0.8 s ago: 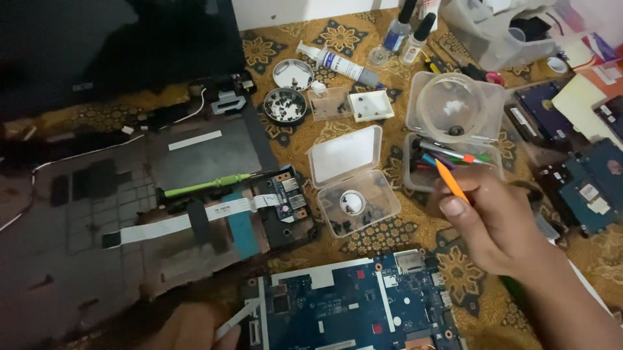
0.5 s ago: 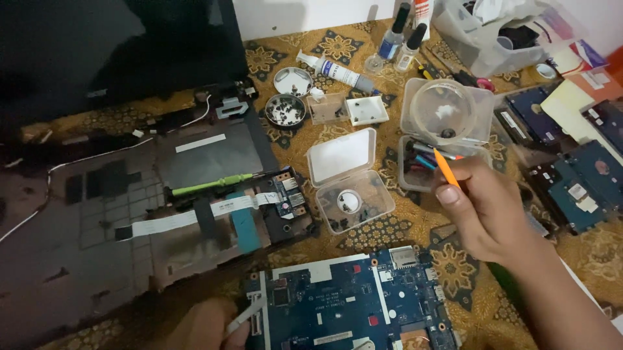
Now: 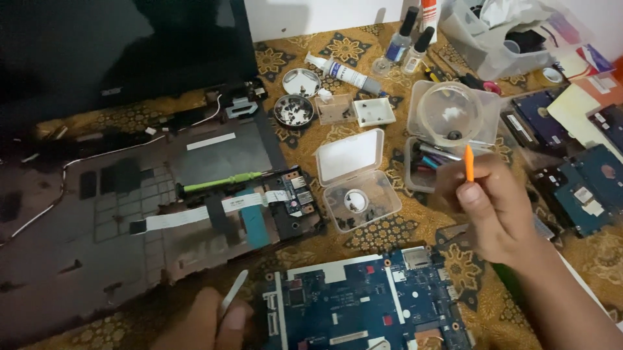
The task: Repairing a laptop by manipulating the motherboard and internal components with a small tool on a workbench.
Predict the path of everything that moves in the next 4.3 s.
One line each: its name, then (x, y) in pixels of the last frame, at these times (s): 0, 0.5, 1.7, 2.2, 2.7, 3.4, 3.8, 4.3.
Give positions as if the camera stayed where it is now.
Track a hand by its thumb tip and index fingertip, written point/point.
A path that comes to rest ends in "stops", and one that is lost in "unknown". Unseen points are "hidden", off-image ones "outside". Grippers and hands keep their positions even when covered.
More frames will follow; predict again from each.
orange plastic spudger: (470, 179) (490, 160) (387, 335) (377, 347) outside (385, 312) (349, 321) (311, 316)
metal tweezers: (229, 298) (240, 291) outside outside outside outside outside outside
left hand: (250, 294)/(239, 317) (260, 297)/(243, 332) outside outside outside outside outside outside
right hand: (465, 193)/(446, 190) (478, 177)/(469, 171) (381, 346)/outside outside/(336, 349) outside (388, 316)/(354, 300) (343, 310)/(337, 335) (305, 326)/(303, 314)

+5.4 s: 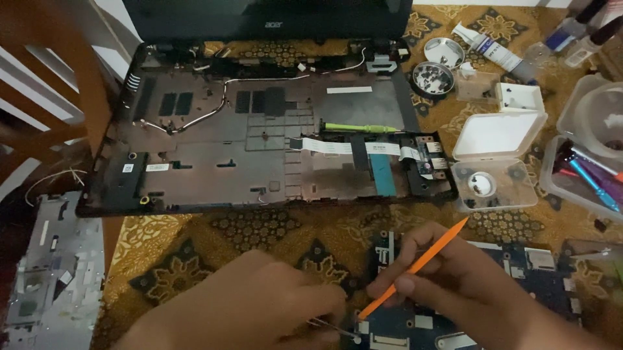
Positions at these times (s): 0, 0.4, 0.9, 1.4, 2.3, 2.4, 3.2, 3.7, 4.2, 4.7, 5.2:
metal tweezers: (326, 325) (336, 312) (340, 301) (335, 313) (329, 330) (330, 332) (324, 328) (319, 332) (322, 339) (331, 332) (338, 330)
left hand: (339, 330)/(325, 329) (338, 317)/(346, 308) (332, 308)/(372, 295) (298, 329)/(305, 337) (325, 339)/(309, 338) (327, 334)/(309, 339) (338, 341)/(311, 338) outside/(314, 349) (337, 345)/outside (343, 336)/(321, 348) (343, 331)/(333, 339)
right hand: (403, 275)/(402, 267) (406, 276)/(402, 265) (404, 271)/(401, 265) (404, 272)/(397, 266) (403, 269)/(395, 263) (403, 268)/(395, 262) (402, 280)/(390, 275) stops

